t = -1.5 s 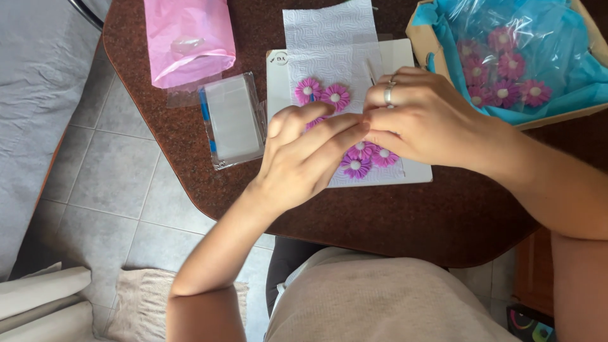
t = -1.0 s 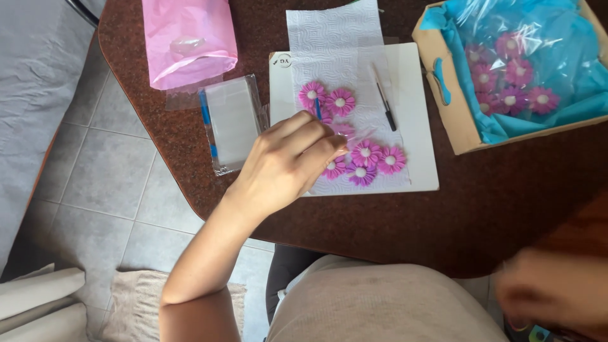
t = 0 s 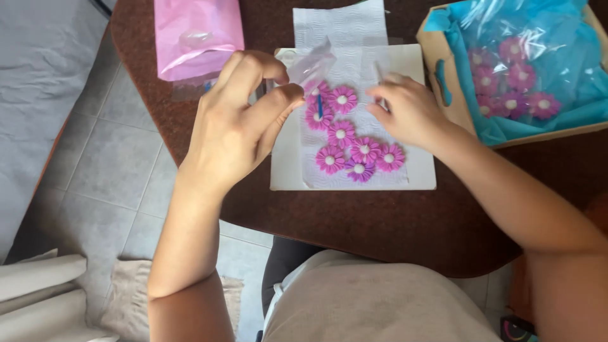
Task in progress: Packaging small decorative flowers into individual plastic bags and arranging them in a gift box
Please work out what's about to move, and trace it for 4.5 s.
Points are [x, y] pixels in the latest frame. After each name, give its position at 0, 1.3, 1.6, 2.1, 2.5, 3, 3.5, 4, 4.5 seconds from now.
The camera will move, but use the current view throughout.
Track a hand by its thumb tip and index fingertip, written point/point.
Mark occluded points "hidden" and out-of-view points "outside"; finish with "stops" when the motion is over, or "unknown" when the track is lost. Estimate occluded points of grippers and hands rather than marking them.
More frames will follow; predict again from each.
clear plastic bag: [309, 68] [369, 154] [363, 153] [359, 196] [353, 193] [352, 171] [352, 151] [398, 134] [372, 113]
pink decorative flower: [342, 99] [377, 76] [376, 93] [383, 133] [384, 151] [369, 158] [338, 160] [386, 168] [362, 159]
left hand: [300, 99]/[290, 98] [366, 143]/[377, 137] [363, 142]/[376, 139] [375, 173]/[387, 167] [369, 163]/[376, 157] [389, 152]/[387, 146] [380, 133]/[380, 126] [397, 144]/[397, 109] [362, 133]/[365, 125]
right hand: [368, 109]/[366, 99] [397, 72]/[417, 45] [390, 88]/[401, 67] [402, 129]/[391, 106] [403, 144]/[385, 123] [385, 129]/[391, 104] [388, 132]/[396, 72] [421, 99]/[418, 30] [380, 128]/[370, 105]

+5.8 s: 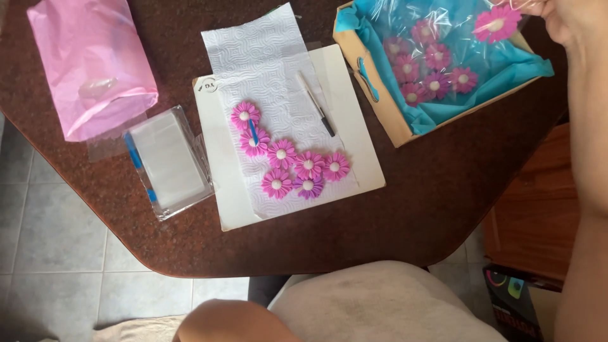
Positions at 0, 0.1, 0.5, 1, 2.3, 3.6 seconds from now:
clear plastic bag: hidden hidden [452, 37] [298, 103] [286, 118] [275, 111]
pink decorative flower: hidden hidden [452, 56] [307, 147] [296, 157] [289, 143]
bagged pink flower: [425, 31] [425, 31] [425, 31] [425, 31] [423, 8] outside

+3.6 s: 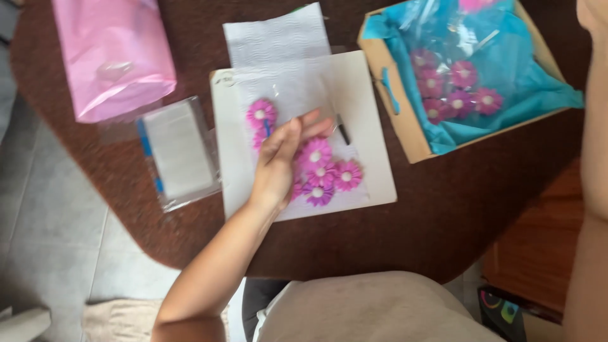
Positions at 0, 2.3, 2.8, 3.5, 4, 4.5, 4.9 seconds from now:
clear plastic bag: [304, 122] [307, 124] [306, 125] [235, 99] [251, 105] [259, 106] [263, 104]
bagged pink flower: [475, 4] [310, 160] [309, 161] [260, 139] [270, 144] [277, 147] [277, 146]
bagged pink flower: [464, 73] [464, 73] [442, 96] [397, 146] [371, 149] stops
left hand: [293, 121]/[316, 111] [288, 125]/[301, 121] [285, 124]/[300, 122] [220, 106]/[244, 92] [234, 109]/[259, 97] [240, 109]/[262, 102] [245, 111]/[262, 102]

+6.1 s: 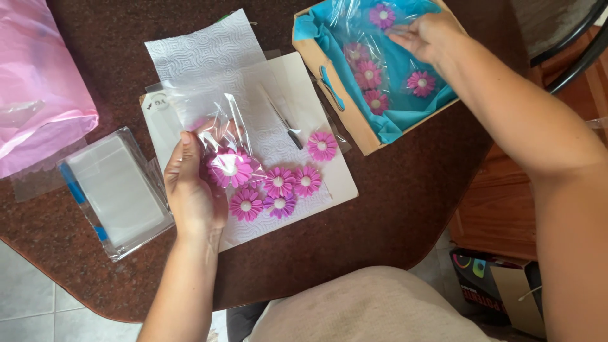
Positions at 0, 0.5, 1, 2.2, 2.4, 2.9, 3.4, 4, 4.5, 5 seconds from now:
clear plastic bag: [209, 128] [209, 130] [208, 131] [141, 189] [165, 225] [209, 253] [200, 247] [191, 251] stops
gift box with blue tissue: [389, 63] [389, 63] [389, 63] [411, 122] [405, 140] [409, 147] stops
bagged pink flower: [230, 167] [230, 169] [228, 170] [187, 229] [204, 266] [244, 282] [238, 275] [229, 281] stops
bagged purple flower: [383, 15] [423, 106] stops
bagged pink flower: [421, 83] [421, 83] [421, 83] [421, 83] [421, 83] [421, 83] [421, 83] [421, 83] [413, 182] [440, 114]
left hand: [187, 135]/[209, 122] [188, 137]/[208, 124] [187, 138]/[208, 124] [120, 212]/[135, 170] [149, 249]/[158, 209] [197, 264]/[217, 236] [196, 258]/[197, 223] [183, 263]/[183, 231] [184, 263]/[186, 230] [188, 260]/[188, 228]
right hand: [410, 31]/[407, 24] [415, 14]/[416, 16] [418, 33]/[408, 12] [480, 107]/[470, 86] [474, 137]/[466, 116] [437, 163]/[424, 142] [412, 150]/[398, 132] [447, 137]/[449, 144] [434, 172]/[438, 166] [491, 104]/[494, 106]

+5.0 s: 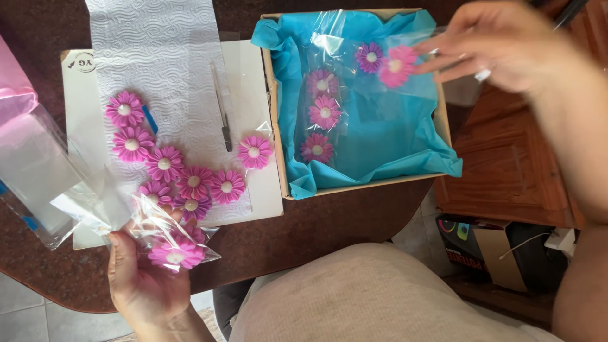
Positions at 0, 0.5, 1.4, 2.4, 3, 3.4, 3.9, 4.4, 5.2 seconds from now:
clear plastic bag: [128, 226] [124, 229] [135, 227] [242, 173] [233, 169] [272, 171] [229, 193] [227, 195] [215, 199]
pink decorative flower: hidden hidden hidden hidden hidden hidden [250, 209] [245, 211] [232, 219]
bagged pink flower: [175, 255] [172, 259] [181, 257] [256, 207] [277, 166] [368, 88] [393, 121] [389, 125] [389, 125]
bagged pink flower: [396, 66] [369, 98] [382, 90] hidden [377, 93] stops
left hand: [118, 239]/[124, 205] [112, 242]/[141, 213] [124, 239]/[148, 214] [221, 172]/[236, 150] [219, 171]/[212, 149] [274, 167]/[275, 149] [236, 192]/[237, 176] [230, 195]/[236, 180] [195, 210]/[210, 184]
right hand: [446, 47]/[449, 49] [407, 114]/[410, 101] [391, 104]/[381, 72] [291, 169]/[291, 155] [311, 153]/[304, 150] [374, 58]/[361, 62] [380, 123]/[374, 125] [395, 157]/[396, 107] [344, 62]/[353, 59]

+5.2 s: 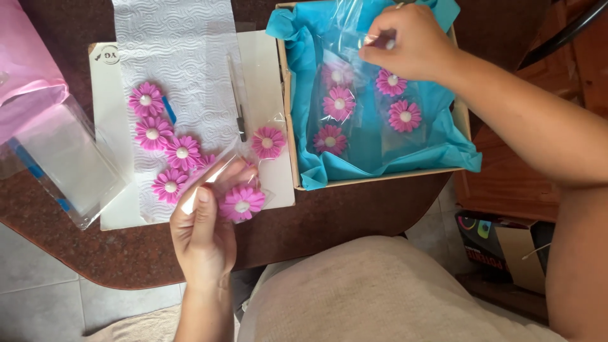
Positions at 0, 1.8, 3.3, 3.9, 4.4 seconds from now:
clear plastic bag: [226, 185] [227, 202] [249, 191] [266, 193] [246, 186]
pink decorative flower: [241, 204] [237, 221] [254, 214] [288, 217] [262, 204]
bagged purple flower: [336, 75] [369, 34] [349, 56] stops
bagged pink flower: [339, 104] [254, 196] [269, 187] [306, 173] [395, 54]
left hand: [206, 194]/[221, 170] [222, 206]/[246, 187] [239, 195]/[271, 169] [258, 199]/[274, 152] [225, 204]/[249, 160]
right hand: [359, 51]/[369, 48] [388, 12]/[387, 4] [362, 55]/[350, 47] [332, 171]/[310, 162] [399, 40]/[375, 25]

